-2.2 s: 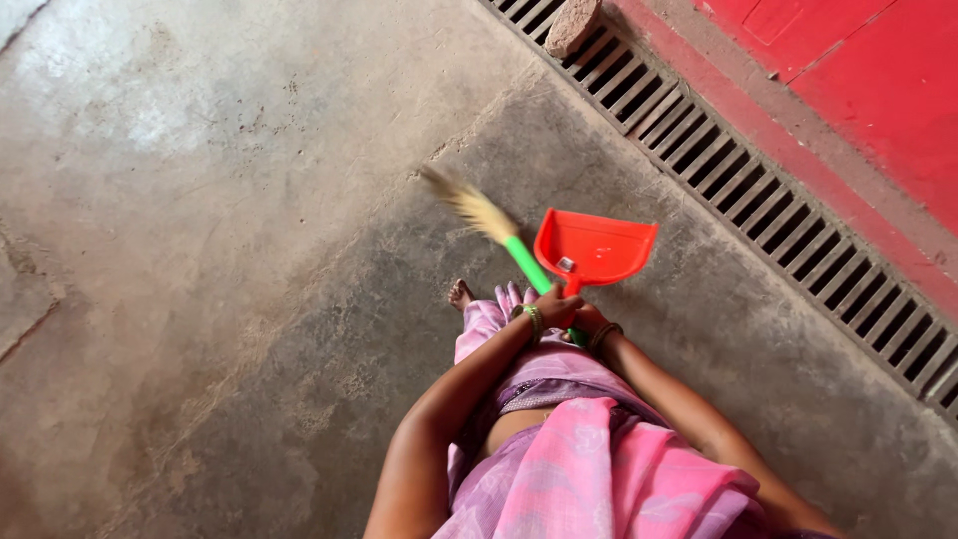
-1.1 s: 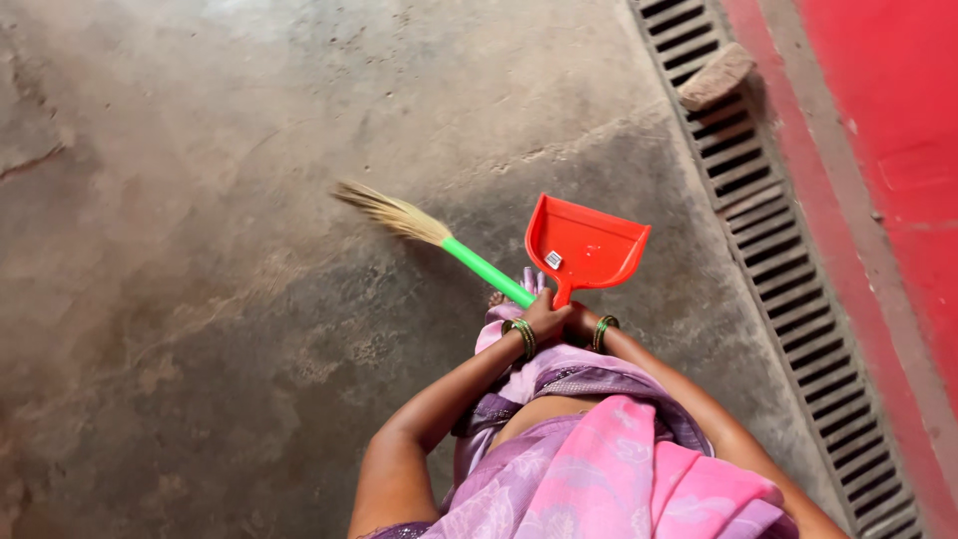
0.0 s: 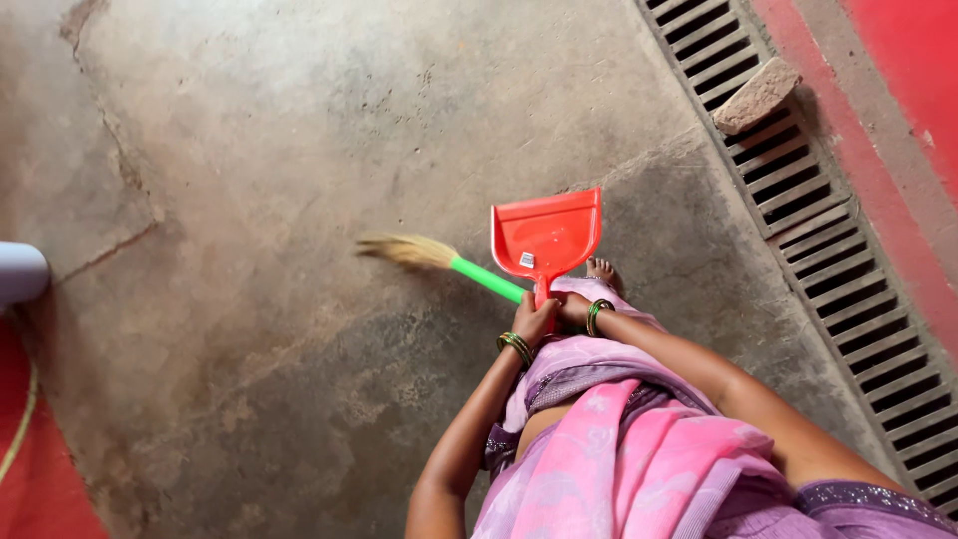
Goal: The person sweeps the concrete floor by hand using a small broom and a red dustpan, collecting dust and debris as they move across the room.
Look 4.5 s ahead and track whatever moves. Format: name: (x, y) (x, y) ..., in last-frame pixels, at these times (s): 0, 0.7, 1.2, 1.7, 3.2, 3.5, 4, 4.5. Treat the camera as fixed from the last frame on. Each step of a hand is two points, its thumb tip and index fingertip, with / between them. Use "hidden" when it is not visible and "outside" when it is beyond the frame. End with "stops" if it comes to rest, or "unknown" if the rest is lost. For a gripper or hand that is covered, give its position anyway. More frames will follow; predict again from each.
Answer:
grass broom with green handle: (457, 264) (701, 64) (471, 144) (535, 86) (381, 96) outside outside (238, 86)
red plastic dustpan: (546, 235) (682, 123) (590, 131) (618, 101) (427, 57) outside outside (301, 0)
left hand: (554, 300)/(539, 303) (658, 207)/(635, 205) (592, 199)/(573, 203) (597, 167)/(582, 167) (441, 108)/(436, 121) (516, 58)/(508, 62) (417, 14)/(410, 22) (311, 47)/(309, 60)
right hand: (543, 305)/(535, 304) (636, 205)/(651, 196) (574, 177)/(561, 202) (570, 171)/(569, 179) (442, 133)/(440, 133) (496, 40)/(491, 63) outside/(409, 16) (317, 84)/(316, 91)

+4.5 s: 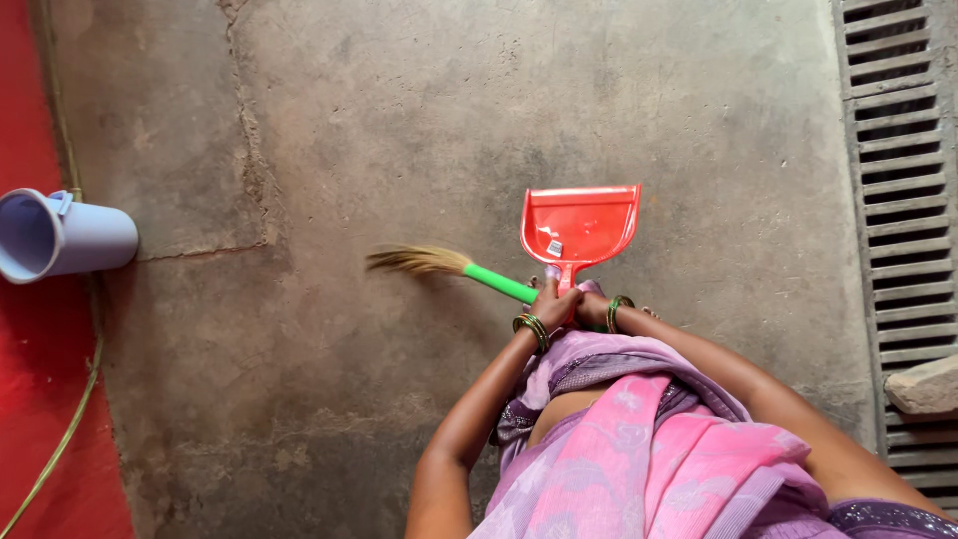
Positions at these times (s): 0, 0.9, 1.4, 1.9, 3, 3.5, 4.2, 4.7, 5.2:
grass broom with green handle: (469, 269) (475, 103) (392, 125) outside outside outside outside outside outside
red plastic dustpan: (579, 226) (514, 156) (447, 131) (494, 30) outside outside (646, 4) outside outside
left hand: (579, 290)/(557, 278) (519, 235)/(506, 232) (467, 188)/(463, 196) (494, 102)/(480, 115) (464, 37)/(460, 48) (442, 10)/(440, 12) (570, 27)/(567, 27) outside outside
right hand: (556, 305)/(550, 309) (516, 233)/(520, 211) (469, 207)/(461, 186) (503, 95)/(497, 103) (454, 41)/(464, 24) (432, 35)/(431, 38) (561, 14)/(554, 22) outside outside

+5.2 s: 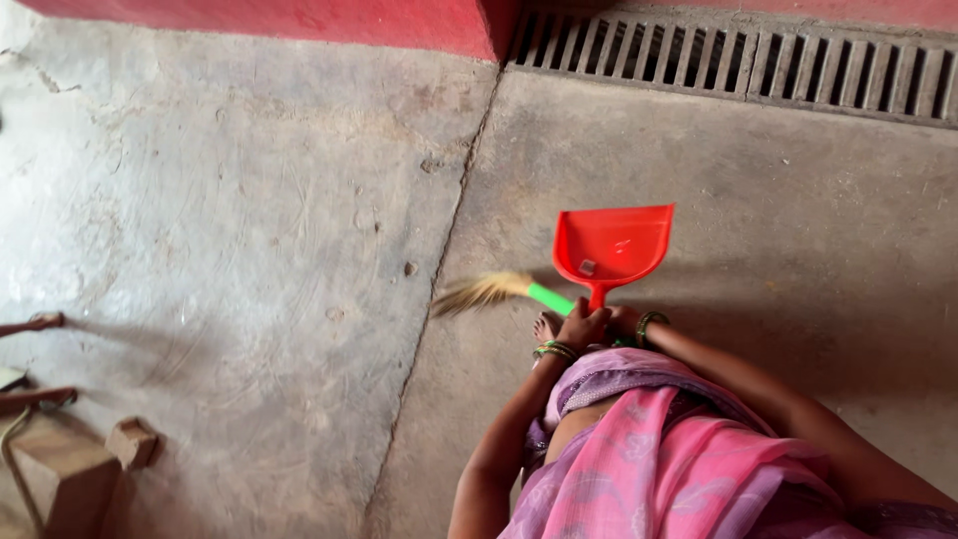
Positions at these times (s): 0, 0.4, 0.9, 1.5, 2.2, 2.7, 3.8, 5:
grass broom with green handle: (531, 289) (557, 135) (468, 198) (569, 76) (527, 178) (532, 142) (664, 271) (707, 314)
red plastic dustpan: (612, 249) (600, 198) (563, 168) (650, 79) (659, 145) (559, 182) (636, 214) (678, 265)
left hand: (608, 309)/(597, 310) (577, 276)/(569, 271) (539, 238)/(532, 235) (594, 150)/(588, 134) (564, 160)/(567, 163) (486, 171)/(490, 174) (562, 184)/(569, 177) (621, 213)/(630, 210)
right hand: (587, 322)/(583, 323) (567, 281)/(582, 258) (526, 236)/(526, 235) (577, 152)/(573, 155) (553, 158)/(568, 157) (477, 161)/(487, 163) (559, 173)/(574, 185) (629, 205)/(636, 226)

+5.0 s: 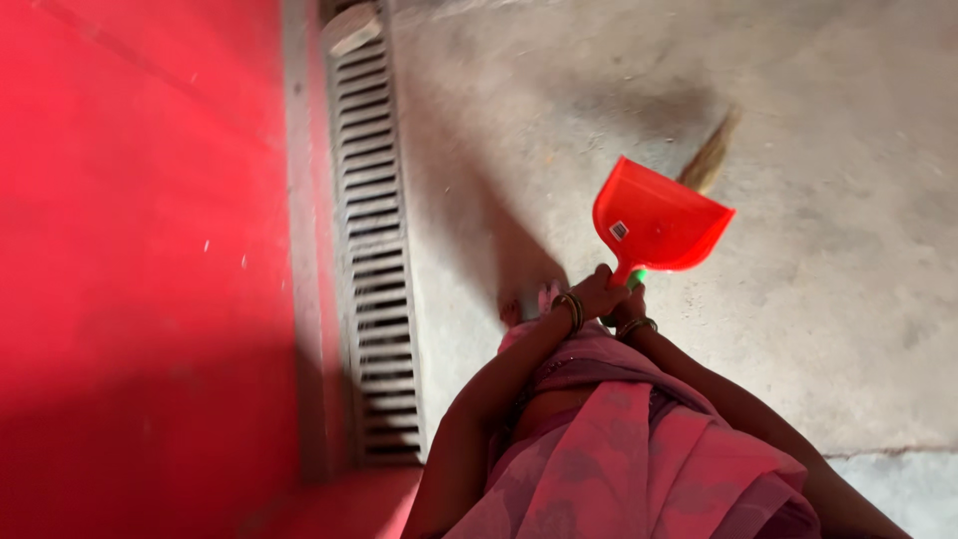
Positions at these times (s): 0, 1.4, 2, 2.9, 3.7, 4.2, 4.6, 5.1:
grass broom with green handle: (692, 180) (768, 128) (706, 66) (793, 113) (772, 38) outside outside outside
red plastic dustpan: (659, 220) (689, 149) (756, 128) (912, 128) (946, 82) outside outside outside
left hand: (627, 289)/(608, 282) (650, 207)/(634, 208) (721, 176)/(715, 175) (791, 170)/(780, 184) (711, 92)/(704, 99) (739, 55)/(736, 47) (870, 97)/(867, 106) (859, 46)/(853, 47)
right hand: (601, 285)/(613, 271) (645, 208)/(639, 209) (736, 144)/(695, 166) (833, 153)/(805, 156) (882, 119)/(878, 125) (952, 121)/(935, 129) outside outside

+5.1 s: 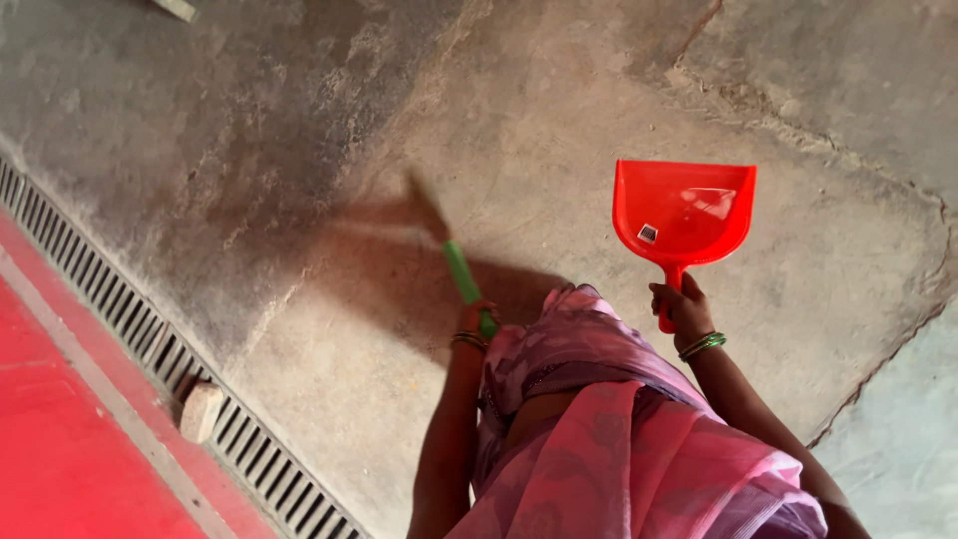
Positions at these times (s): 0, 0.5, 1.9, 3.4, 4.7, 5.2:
grass broom with green handle: (449, 244) (515, 143) (409, 45) outside outside outside
red plastic dustpan: (681, 214) (700, 154) (569, 14) outside outside outside
left hand: (495, 298)/(492, 301) (527, 278)/(528, 279) (463, 162)/(463, 166) outside outside outside
right hand: (656, 289)/(661, 280) (660, 239)/(658, 235) (562, 86)/(563, 86) outside outside outside

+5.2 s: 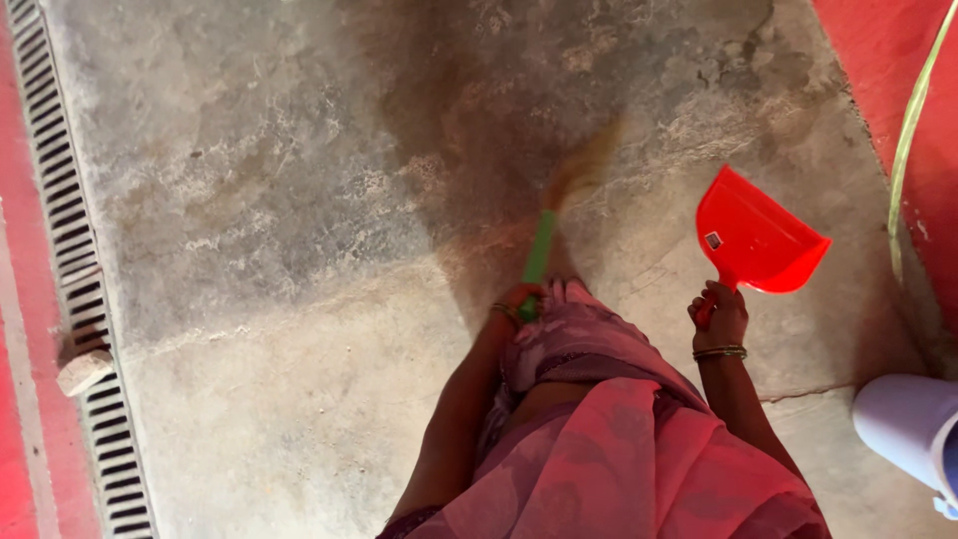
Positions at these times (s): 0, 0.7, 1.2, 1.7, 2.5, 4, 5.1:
grass broom with green handle: (549, 213) (463, 141) (516, 135) (345, 121) (467, 35) outside outside
red plastic dustpan: (757, 235) (700, 133) (649, 95) (562, 48) outside outside outside
left hand: (547, 286)/(546, 289) (507, 261)/(502, 262) (522, 214)/(525, 217) (410, 180)/(414, 185) (482, 103)/(482, 107) (393, 33)/(397, 39) outside
right hand: (713, 284)/(717, 283) (674, 207)/(679, 204) (633, 166)/(635, 165) (561, 122)/(563, 121) outside outside outside

